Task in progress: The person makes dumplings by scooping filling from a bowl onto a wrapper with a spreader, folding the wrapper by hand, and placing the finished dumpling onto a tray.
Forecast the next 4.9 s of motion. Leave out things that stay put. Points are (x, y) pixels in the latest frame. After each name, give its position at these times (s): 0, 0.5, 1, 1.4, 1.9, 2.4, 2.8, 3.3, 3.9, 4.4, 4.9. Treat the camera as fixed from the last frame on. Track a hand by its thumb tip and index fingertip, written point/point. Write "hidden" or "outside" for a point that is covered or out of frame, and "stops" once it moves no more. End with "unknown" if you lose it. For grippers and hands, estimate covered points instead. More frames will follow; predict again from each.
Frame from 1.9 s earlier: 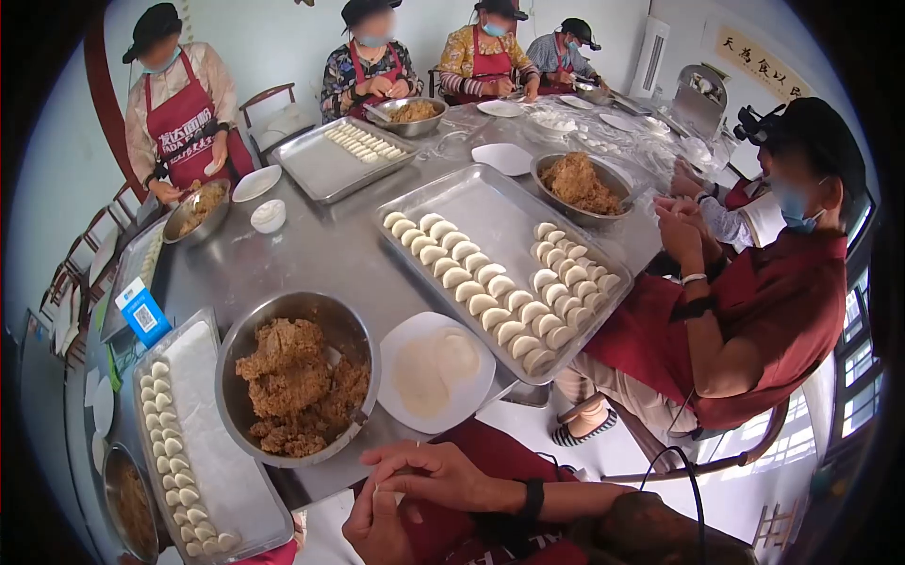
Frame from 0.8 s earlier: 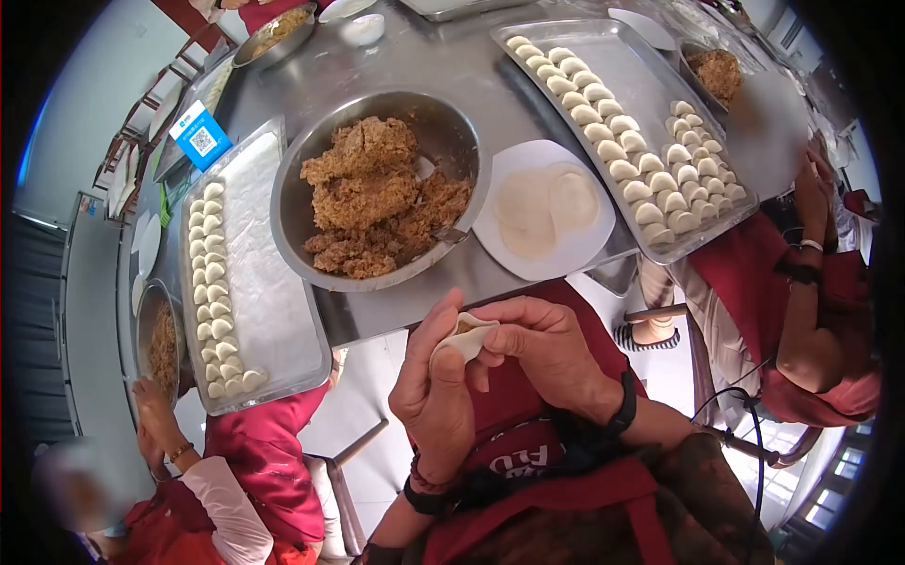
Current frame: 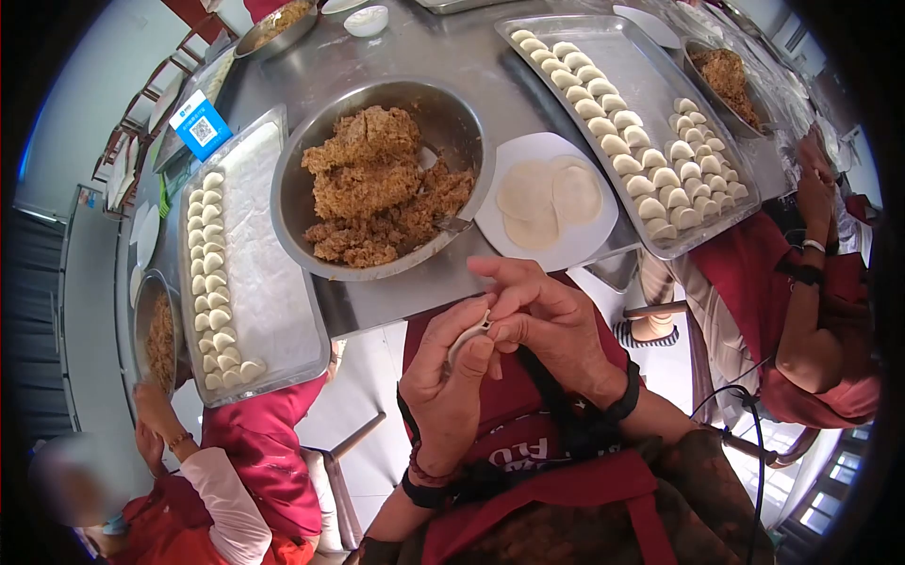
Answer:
folded white dumpling: (468, 340) (475, 340) (488, 351) (486, 363) (473, 359) (476, 355) (467, 351) (482, 362) (475, 345) (492, 351) (494, 354)
left hand: (482, 343)/(472, 301) (483, 337)/(465, 287) (476, 346)/(494, 303) (446, 339)/(491, 306) (413, 327)/(494, 322) (415, 319)/(492, 315) (422, 319)/(496, 312) (429, 320)/(502, 327) (440, 322)/(493, 316) (464, 325)/(500, 317) (447, 318)/(496, 314)
right hand: (497, 322)/(492, 308) (499, 327)/(485, 310) (499, 344)/(491, 332) (504, 352)/(494, 342) (496, 357)/(490, 344) (488, 353)/(482, 339) (485, 355)/(480, 342) (482, 371)/(469, 348) (489, 347)/(480, 337) (491, 348)/(484, 323) (490, 343)/(482, 336)

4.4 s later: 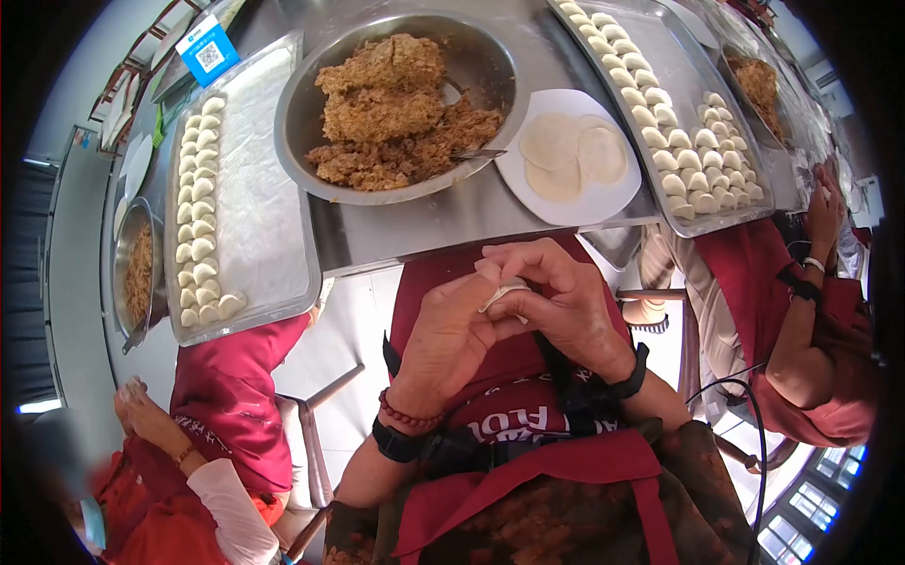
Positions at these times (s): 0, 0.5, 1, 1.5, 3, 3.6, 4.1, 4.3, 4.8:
folded white dumpling: (505, 299) (506, 303) (512, 297) (507, 299) hidden (513, 268) (518, 285) (526, 296) (522, 298)
left hand: (479, 266)/(516, 263) (460, 257)/(513, 260) (477, 268)/(520, 269) (440, 254)/(519, 259) (447, 267)/(528, 276) (437, 239)/(528, 235) (493, 261)/(535, 255) (496, 264)/(535, 253) (492, 272)/(530, 249)
right hand: (504, 296)/(500, 266) (503, 290)/(497, 280) (505, 289)/(498, 268) (505, 290)/(494, 283) (509, 287)/(492, 267) (525, 271)/(512, 255) (529, 282)/(515, 263) (528, 283)/(516, 262) (527, 299)/(516, 276)

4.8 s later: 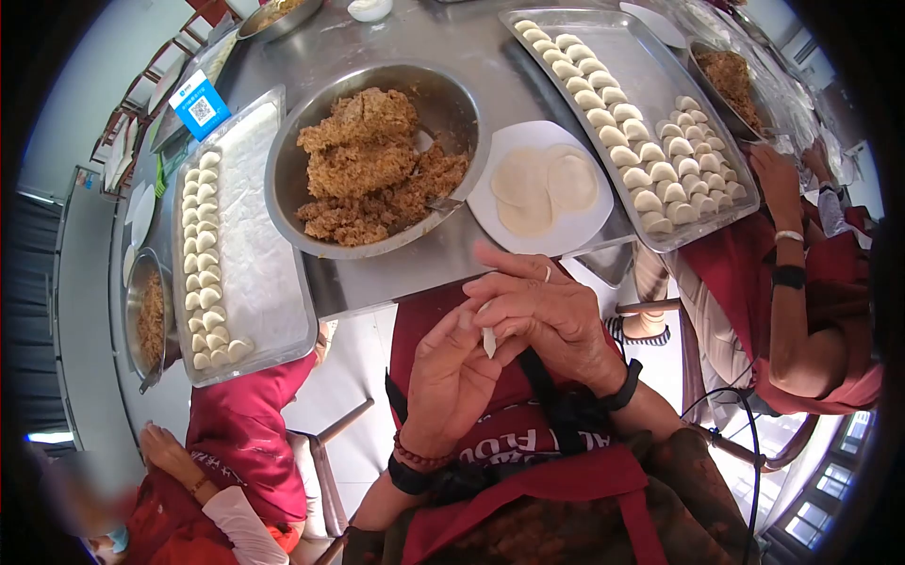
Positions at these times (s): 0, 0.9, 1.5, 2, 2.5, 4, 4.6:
folded white dumpling: (489, 335) (486, 325) (483, 330) (481, 334) (549, 245) (653, 119) (657, 113)
left hand: (460, 314)/(496, 288) (452, 314)/(489, 284) (432, 301)/(496, 300) (411, 299)/(478, 294) (442, 263)/(491, 260) (451, 230)/(469, 242) (454, 250)/(479, 253)
right hand: (493, 336)/(481, 316) (495, 335)/(489, 318) (494, 365)/(484, 352) (499, 325)/(483, 315) (560, 235)/(546, 230) (652, 114)/(644, 113) (540, 207)/(538, 177)

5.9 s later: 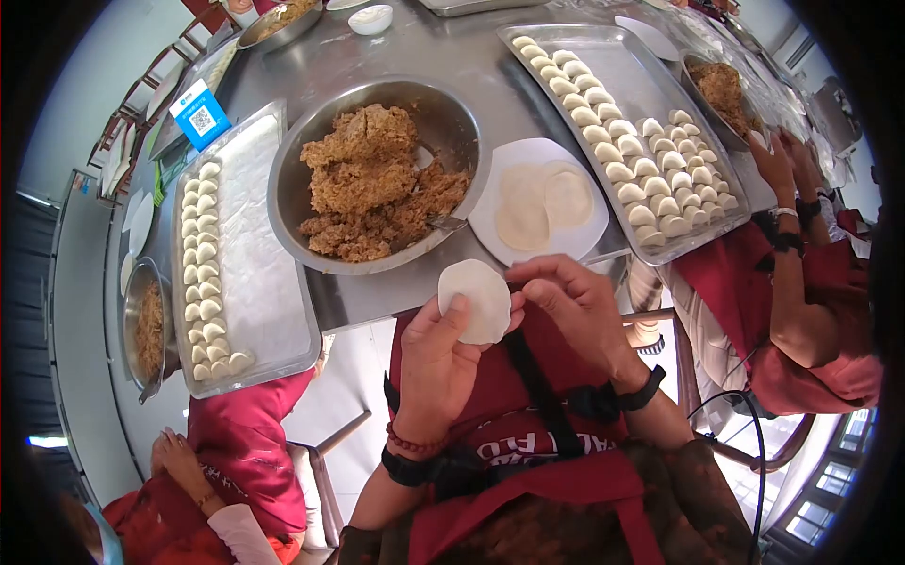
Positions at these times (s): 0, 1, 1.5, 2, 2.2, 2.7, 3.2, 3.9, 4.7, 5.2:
round dumpling wrapper: (474, 301) (457, 321) (416, 326) (404, 327) (401, 326) (400, 307) (397, 301) (399, 304) (405, 301) (396, 298)
flat metal filling spreader: (448, 223) (448, 223) (448, 223) (441, 220) (453, 206) (448, 204) (455, 205) (449, 182) (447, 197) (452, 211)
left hand: (460, 297)/(482, 276) (432, 321)/(456, 299) (405, 321)/(423, 301) (384, 316)/(406, 299) (378, 312)/(403, 296) (366, 294)/(396, 278) (357, 287)/(386, 260) (359, 292)/(389, 270) (366, 286)/(399, 267) (341, 281)/(386, 254)
right hand: (526, 285)/(518, 272) (464, 320)/(468, 317) (486, 264)/(490, 241) (434, 233)/(437, 216) (448, 196)/(449, 190) (446, 202)/(446, 198) (465, 184)/(459, 191) (475, 154)/(462, 164) (453, 182)/(450, 184) (474, 185)/(461, 194)

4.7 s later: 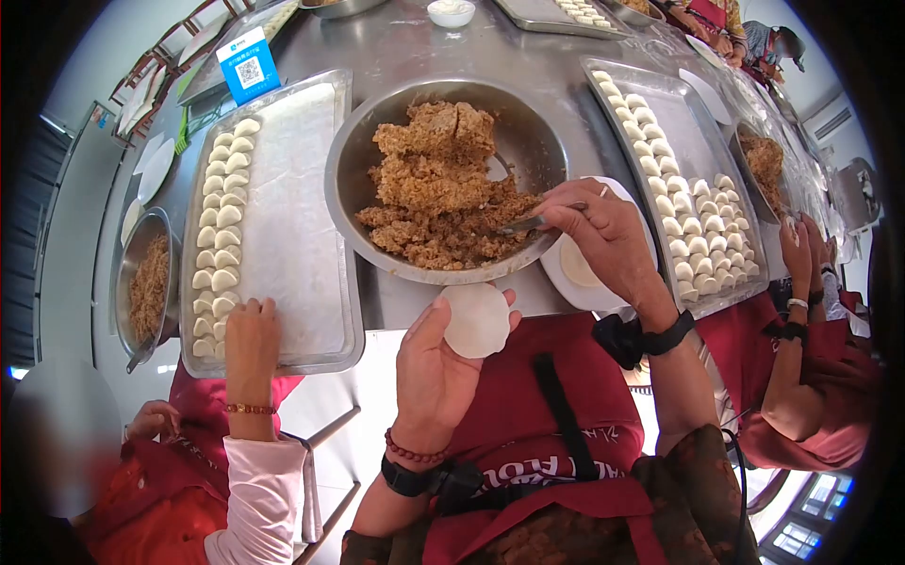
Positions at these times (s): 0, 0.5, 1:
flat metal filling spreader: (536, 222) (546, 239) (508, 331)
left hand: (438, 297)/(475, 283) (418, 289)/(467, 268) (421, 296)/(471, 271)
right hand: (554, 211)/(545, 211) (585, 223)/(565, 227) (543, 402)/(545, 369)

